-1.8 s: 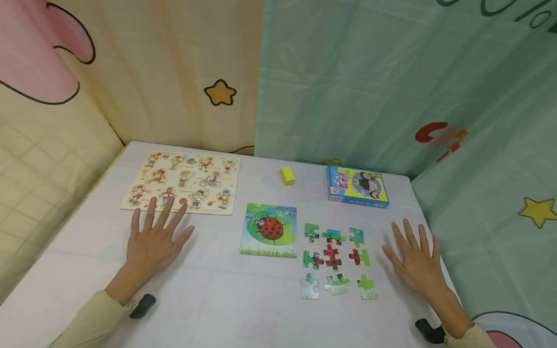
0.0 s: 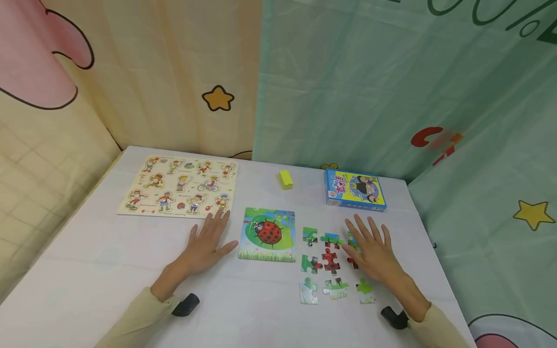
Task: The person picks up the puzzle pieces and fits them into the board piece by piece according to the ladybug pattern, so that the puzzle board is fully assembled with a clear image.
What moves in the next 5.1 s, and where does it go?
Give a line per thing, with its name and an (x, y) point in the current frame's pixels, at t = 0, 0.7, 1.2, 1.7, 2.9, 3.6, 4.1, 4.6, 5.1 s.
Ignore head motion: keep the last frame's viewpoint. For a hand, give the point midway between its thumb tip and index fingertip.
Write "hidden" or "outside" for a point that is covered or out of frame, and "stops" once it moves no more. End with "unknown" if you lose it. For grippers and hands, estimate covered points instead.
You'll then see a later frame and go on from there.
green corner puzzle piece with ladybug antenna: (310, 236) (310, 236) (310, 236) (310, 236) (310, 236) (301, 233) (288, 226) (273, 223) (259, 220)
left hand: (229, 228) (244, 235) (246, 241) (244, 242) unknown
right hand: (345, 236) (322, 233) (312, 235) (308, 237) (307, 237) (300, 234) (287, 228) (273, 225) (260, 222)

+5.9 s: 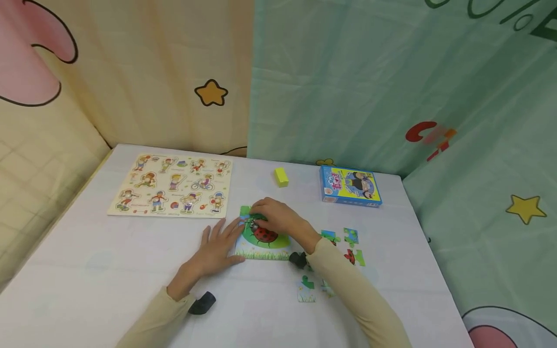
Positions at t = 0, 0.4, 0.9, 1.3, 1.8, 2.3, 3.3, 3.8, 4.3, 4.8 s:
blue-green edge puzzle piece with red tab: (329, 236) (329, 236) (329, 236) (329, 236) (329, 236) (329, 236) (328, 234) (325, 231) (312, 225) (293, 220)
right hand: (250, 220) (249, 221) (249, 221) (258, 216) (285, 220) (315, 233) (328, 238) (327, 237) (315, 231) (295, 225)

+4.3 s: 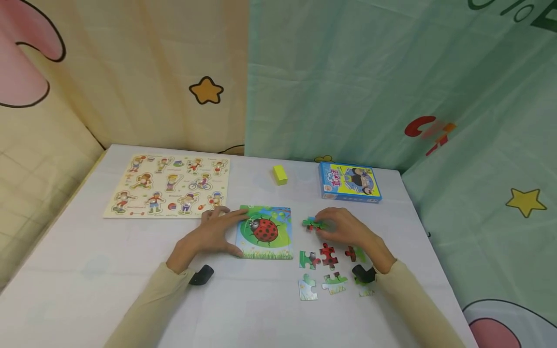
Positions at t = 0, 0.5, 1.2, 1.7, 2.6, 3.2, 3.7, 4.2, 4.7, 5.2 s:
blue-green edge puzzle piece with red tab: (312, 223) (293, 219) (271, 214) (265, 214) stops
left hand: (243, 237) (242, 238) (243, 238) (244, 237) (253, 227) (252, 225) stops
right hand: (315, 229) (295, 224) (272, 219) (265, 222) (264, 223) (265, 223) (268, 221) (289, 220) (316, 227) (341, 231)

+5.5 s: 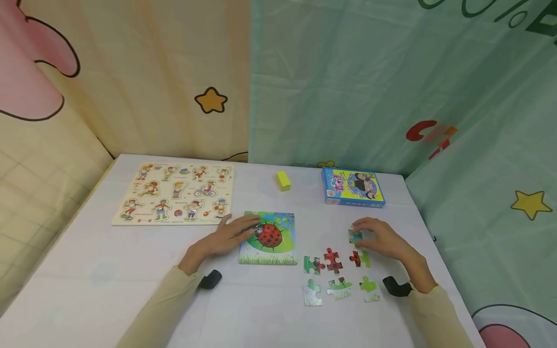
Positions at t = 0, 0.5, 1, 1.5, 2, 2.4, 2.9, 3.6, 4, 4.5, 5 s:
blue-green corner puzzle piece: (355, 236) (355, 237) (355, 236) (353, 234) (343, 228) (327, 225) (308, 223) (291, 222) (286, 221) stops
right hand: (353, 241) (359, 241) (357, 240) (355, 238) (344, 232) (329, 228) (310, 227) (293, 227) (286, 226) stops

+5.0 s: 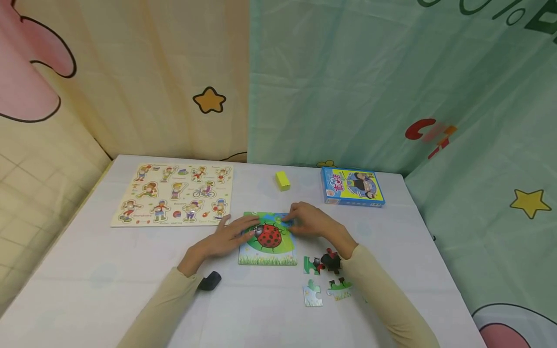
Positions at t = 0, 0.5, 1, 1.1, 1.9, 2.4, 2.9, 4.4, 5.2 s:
green puzzle piece with ladybug head: (312, 265) (312, 265) (312, 265) (312, 265) (312, 265) (312, 265) (312, 265) (307, 259) (283, 244)
right hand: (284, 227) (283, 227) (281, 226) (280, 227) (282, 227) (292, 233) (305, 260) (306, 264) (281, 248)

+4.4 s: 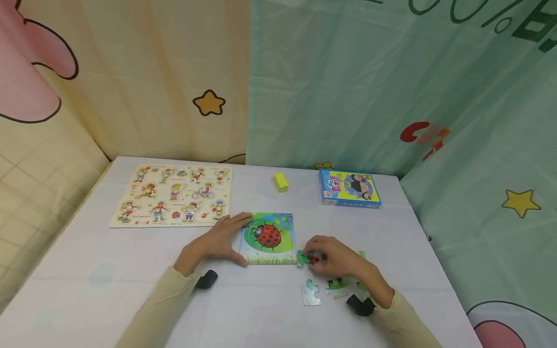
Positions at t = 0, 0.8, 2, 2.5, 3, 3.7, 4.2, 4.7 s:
green puzzle piece with ladybug head: (305, 259) (282, 244) (252, 236) stops
right hand: (305, 264) (280, 248) (252, 239) (251, 240) (251, 240) (253, 239) (255, 243) (281, 249)

